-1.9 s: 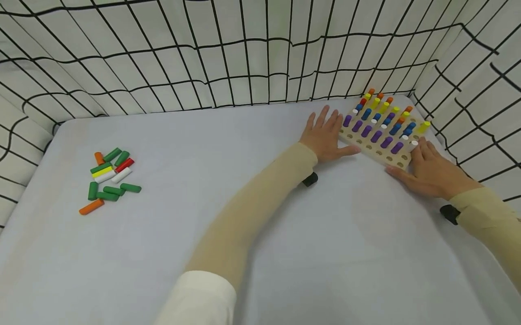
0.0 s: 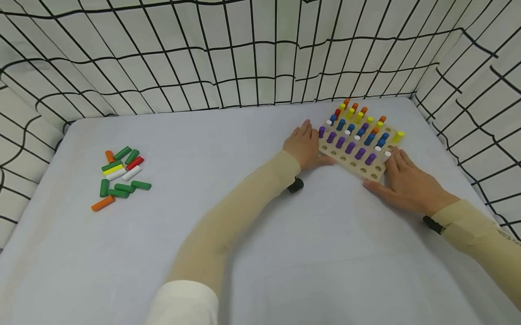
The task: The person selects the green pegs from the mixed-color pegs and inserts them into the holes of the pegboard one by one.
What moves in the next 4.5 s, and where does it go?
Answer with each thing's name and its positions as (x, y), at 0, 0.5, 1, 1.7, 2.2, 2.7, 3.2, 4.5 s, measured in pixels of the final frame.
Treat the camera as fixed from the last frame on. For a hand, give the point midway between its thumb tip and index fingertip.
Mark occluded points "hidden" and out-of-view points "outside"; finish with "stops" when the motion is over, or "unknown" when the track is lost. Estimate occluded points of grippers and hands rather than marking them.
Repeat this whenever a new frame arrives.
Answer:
wooden pegboard with colored pegs: (357, 142) (350, 143) (350, 143) (350, 143) (345, 144) (330, 146) (312, 148) (262, 159)
right hand: (364, 172) (358, 172) (359, 170) (360, 165) (357, 165) (344, 165) (328, 165) (281, 171)

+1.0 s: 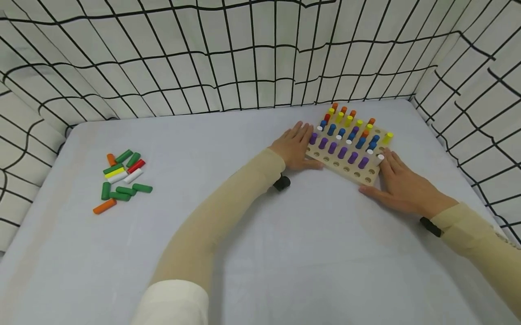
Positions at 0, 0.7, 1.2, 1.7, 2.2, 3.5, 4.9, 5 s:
wooden pegboard with colored pegs: (349, 145) (349, 145) (345, 146) (330, 148) (312, 150) (262, 161) (240, 168) (239, 168)
right hand: (359, 171) (359, 167) (356, 167) (344, 166) (328, 167) (281, 173) (259, 178) (259, 177)

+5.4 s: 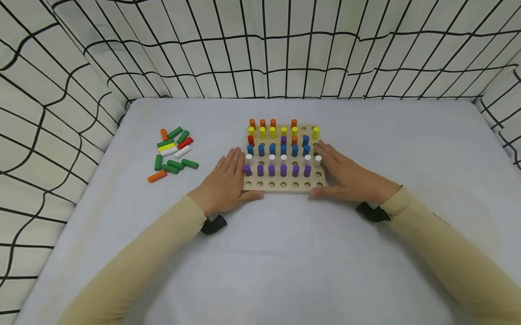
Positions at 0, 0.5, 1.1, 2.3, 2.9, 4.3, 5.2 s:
right hand: (302, 170) (304, 167) (310, 161) (309, 166) stops

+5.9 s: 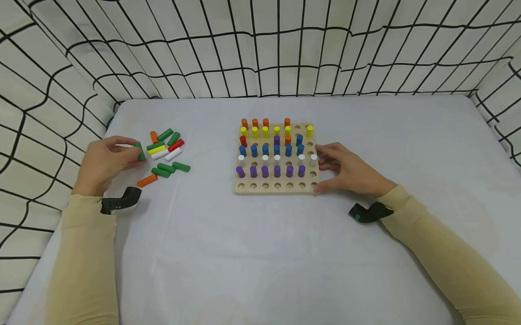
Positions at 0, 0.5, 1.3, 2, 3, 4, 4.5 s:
green peg: (140, 152) (146, 144) (179, 139) (223, 149) (283, 157) (311, 169) (318, 180)
left hand: (134, 147) (138, 139) (168, 135) (214, 145) (271, 154) (300, 167) (311, 175)

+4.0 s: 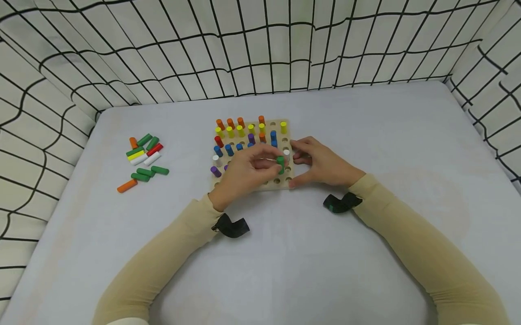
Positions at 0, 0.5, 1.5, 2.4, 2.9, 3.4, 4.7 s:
green peg: (281, 165) (290, 175) stops
left hand: (270, 164) (282, 171) (282, 174) (230, 159) (186, 161) (161, 162) (157, 167)

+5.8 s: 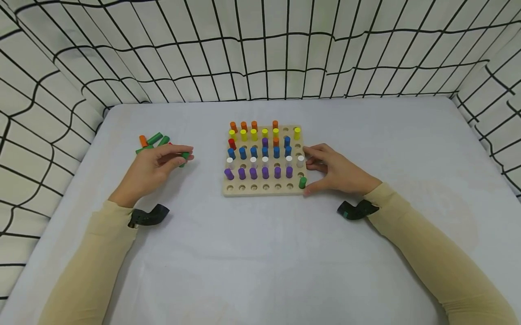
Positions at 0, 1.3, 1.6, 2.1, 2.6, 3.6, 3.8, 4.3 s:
green peg: (184, 159) (223, 169) (240, 174) (264, 180) (279, 180) (292, 180) stops
left hand: (181, 155) (215, 164) (232, 170) (255, 175) (270, 176) (282, 178) stops

